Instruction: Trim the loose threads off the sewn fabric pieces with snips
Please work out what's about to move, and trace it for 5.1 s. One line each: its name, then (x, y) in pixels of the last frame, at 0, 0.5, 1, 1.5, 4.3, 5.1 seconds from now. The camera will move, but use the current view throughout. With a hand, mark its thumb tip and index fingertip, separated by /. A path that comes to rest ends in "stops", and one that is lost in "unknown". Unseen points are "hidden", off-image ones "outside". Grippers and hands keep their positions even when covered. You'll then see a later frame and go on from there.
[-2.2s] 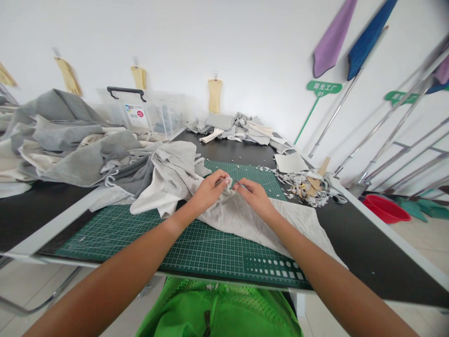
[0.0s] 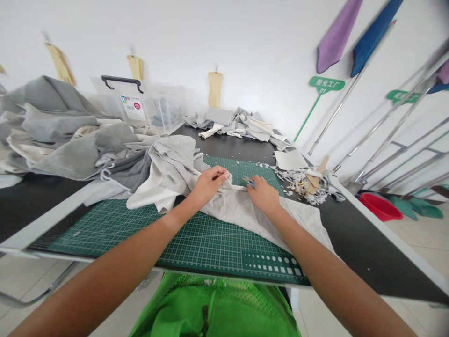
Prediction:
light grey fabric piece: (258, 214) (260, 211) (258, 204) (252, 165) (270, 155) (266, 140)
blue thread snips: (250, 183) hidden hidden hidden (248, 194) (248, 194)
left hand: (228, 174)/(229, 177) (227, 170)/(229, 173) (208, 143)/(211, 148) (177, 77)/(178, 87) (177, 80)/(175, 86) (164, 79)/(162, 86)
right hand: (250, 185)/(251, 182) (244, 180)/(241, 183) (267, 172)/(263, 180) (320, 162)/(307, 155) unknown

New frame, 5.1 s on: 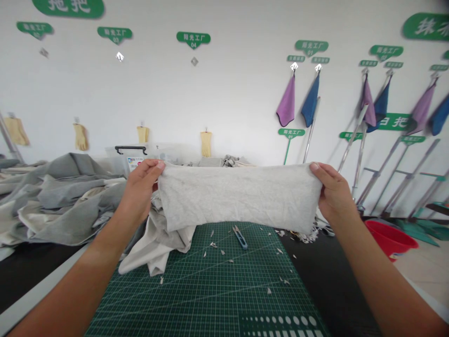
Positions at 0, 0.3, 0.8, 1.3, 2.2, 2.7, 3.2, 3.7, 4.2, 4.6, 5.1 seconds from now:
light grey fabric piece: (239, 195) (230, 189) (244, 244) (203, 224) (111, 203) (106, 200) (95, 196) (109, 195) (93, 200) (83, 197) (96, 198)
left hand: (166, 165)/(164, 167) (156, 164)/(154, 165) (242, 219)/(245, 222) (197, 184)/(199, 189) (122, 210)/(117, 200) (115, 205)/(117, 198) (107, 196)/(108, 192) (122, 202)/(127, 193) (103, 201)/(108, 195) (95, 198)/(97, 193) (110, 204)/(111, 195)
right hand: (312, 167)/(312, 166) (311, 168)/(312, 167) (249, 199)/(248, 198) (241, 206)/(237, 209) (223, 206)/(223, 211) (220, 205)/(222, 211) (220, 210)/(223, 216) (223, 212)/(226, 220) (211, 204)/(214, 211) (204, 200)/(206, 208) (211, 202)/(212, 209)

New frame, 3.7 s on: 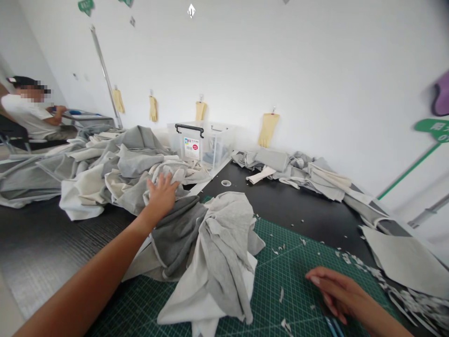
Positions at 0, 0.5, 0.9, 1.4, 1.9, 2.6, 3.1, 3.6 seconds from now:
light grey fabric piece: (165, 176) (153, 177) (147, 171) (155, 176) (151, 182) stops
left hand: (174, 193)/(179, 183) (159, 187)/(163, 180) (153, 179)/(155, 173) (164, 192)/(166, 180) (172, 216)/(166, 211) (167, 206)/(166, 204) unknown
right hand: (311, 274)/(306, 279) (293, 254)/(290, 260) (283, 246)/(280, 252) (301, 261)/(294, 265) (319, 273)/(308, 273) (285, 285)/(278, 287) (306, 290)/(290, 280) unknown

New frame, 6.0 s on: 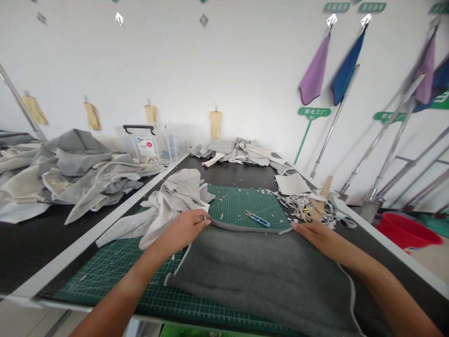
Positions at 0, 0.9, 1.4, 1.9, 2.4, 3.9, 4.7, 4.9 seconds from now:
blue thread snips: (257, 219) (255, 217) (257, 212) (239, 207) (241, 207) (238, 205) (240, 209) (242, 209)
dark grey fabric piece: (263, 273) (266, 259) (267, 256) (266, 258) (263, 256) stops
left hand: (211, 220)/(209, 224) (226, 217)/(229, 215) (230, 222)/(236, 219) (230, 223)/(232, 217) (229, 217)/(230, 208) (230, 208)/(233, 205) (231, 205)/(225, 213) (232, 205)/(227, 213)
right hand: (292, 226)/(302, 243) (257, 219)/(259, 215) (255, 213)/(260, 216) (237, 209)/(238, 214) (241, 209)/(242, 213) (241, 209)/(241, 213) (237, 213)/(237, 208) (238, 212)/(237, 211)

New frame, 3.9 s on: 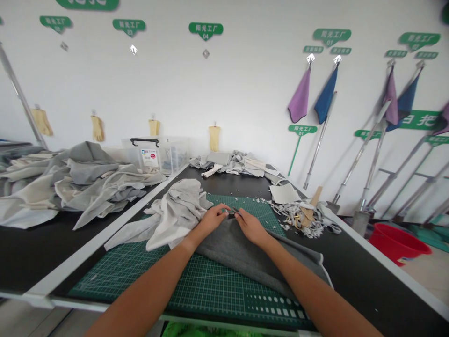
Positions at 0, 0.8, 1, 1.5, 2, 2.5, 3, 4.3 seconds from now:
left hand: (228, 214)/(230, 212) (229, 211)/(223, 219) (230, 211)/(225, 219) (231, 215)/(232, 214) (231, 212)/(229, 219) stops

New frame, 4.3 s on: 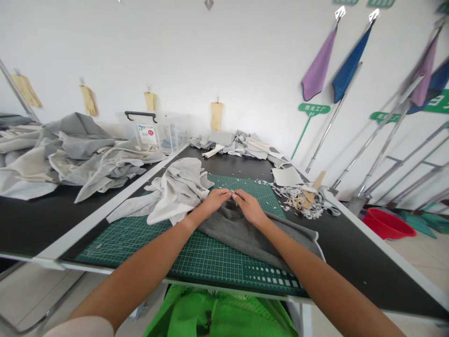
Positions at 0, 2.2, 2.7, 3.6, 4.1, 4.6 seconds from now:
blue thread snips: hidden (412, 128) outside (246, 194) stops
dark grey fabric piece: (253, 234) (279, 177) (280, 205) (243, 240) stops
left hand: (232, 193)/(232, 200) (212, 149)/(215, 151) (212, 99)/(224, 112) (240, 194)/(240, 197) stops
right hand: (235, 195)/(233, 199) (374, 126)/(384, 131) (392, 135)/(410, 154) (241, 191)/(239, 193) (244, 193)/(246, 202) (245, 194)/(243, 199)

